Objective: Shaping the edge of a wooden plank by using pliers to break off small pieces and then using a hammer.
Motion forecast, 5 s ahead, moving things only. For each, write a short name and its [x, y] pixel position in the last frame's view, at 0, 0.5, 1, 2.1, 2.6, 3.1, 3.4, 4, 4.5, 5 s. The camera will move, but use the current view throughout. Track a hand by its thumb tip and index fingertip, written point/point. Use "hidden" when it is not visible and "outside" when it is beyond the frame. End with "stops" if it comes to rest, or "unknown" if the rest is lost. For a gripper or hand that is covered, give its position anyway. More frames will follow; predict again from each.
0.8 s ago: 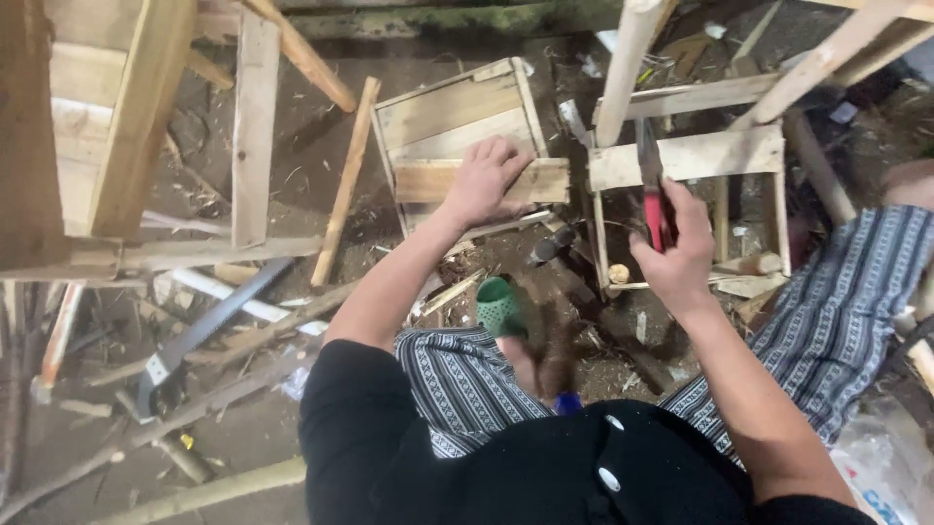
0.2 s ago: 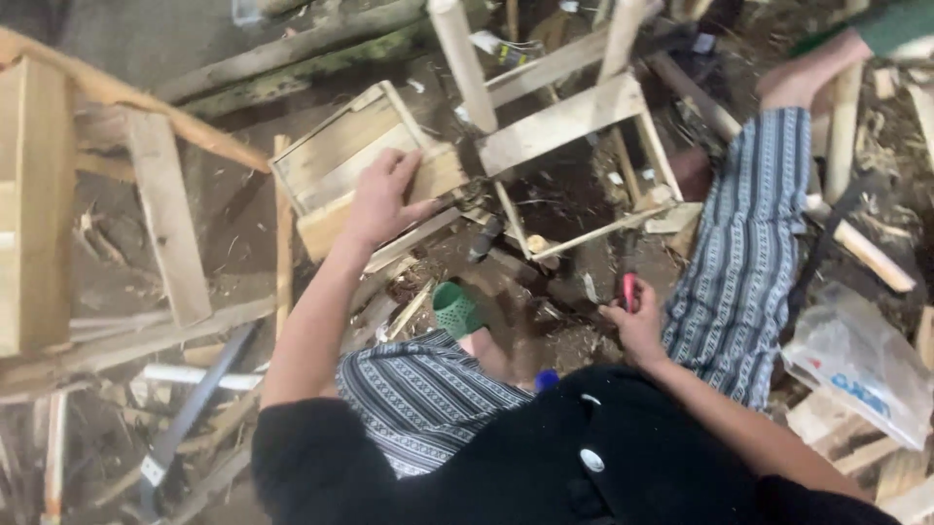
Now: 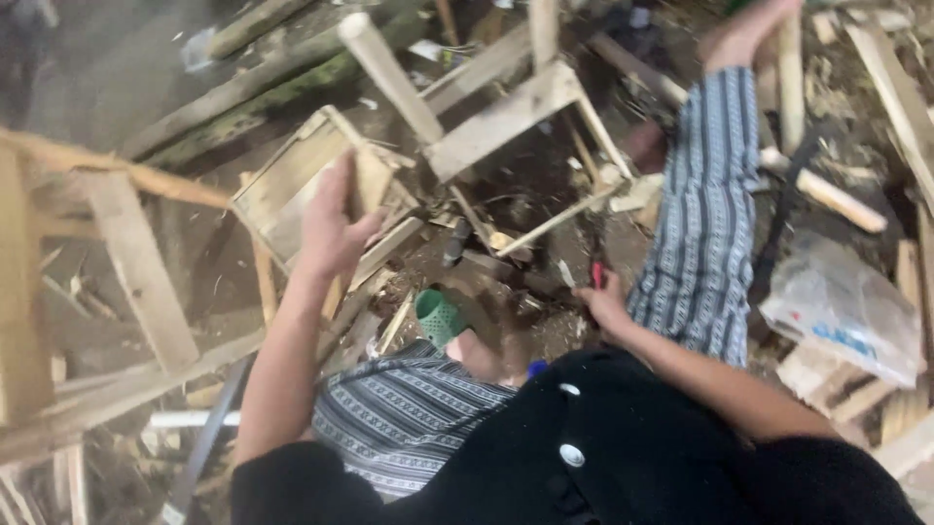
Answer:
cracked wooden plank: [358, 219] [395, 244] [414, 280] [435, 290] [434, 295] [401, 285] [337, 291] [246, 328] [271, 322] [316, 304]
red-handled pliers: [597, 265] [555, 263] [558, 279] stops
clear plastic bag with blue lettering: [842, 309] [842, 309] [842, 309] [842, 309] [908, 318] [815, 325] stops
hammer with wooden handle: [506, 271] [506, 271] [506, 271] [506, 271] [506, 271] [506, 271] [506, 271] [506, 271] [506, 271] [473, 275]
left hand: [389, 219]/[351, 154] [400, 210]/[387, 132] [384, 206]/[437, 200] [409, 197]/[451, 214] [415, 207]/[446, 203] [346, 210]/[396, 188] [267, 232]/[301, 201] [146, 304]/[173, 257] [197, 278]/[234, 241] [243, 249]/[280, 229]
right hand: [572, 291]/[599, 271] [544, 286]/[551, 260] [676, 322]/[683, 306] [681, 318]/[704, 305] [800, 321]/[837, 304] [694, 379]/[721, 341] [704, 376]/[705, 356] [564, 296]/[564, 291] [528, 298]/[524, 284] [516, 308]/[519, 298]

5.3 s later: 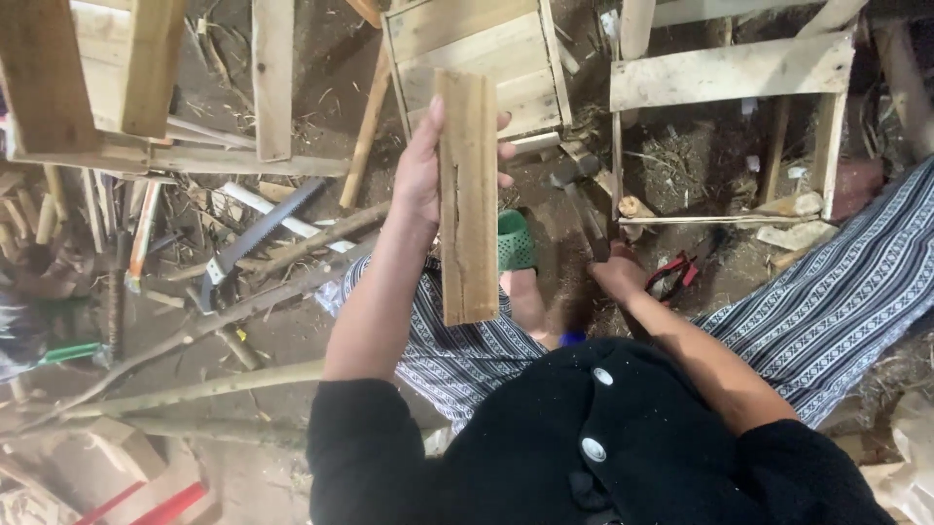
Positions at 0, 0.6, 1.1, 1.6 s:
cracked wooden plank: [468, 197] [470, 197] [473, 156] [482, 112]
hammer with wooden handle: [593, 230] [618, 242] [745, 216] [778, 241]
left hand: [437, 99]/[474, 86] [463, 144]/[490, 86] [511, 136]/[504, 60] [548, 131]/[562, 60]
right hand: [596, 267]/[612, 250] [608, 286]/[613, 252] [690, 283]/[701, 261] [724, 286]/[745, 257]

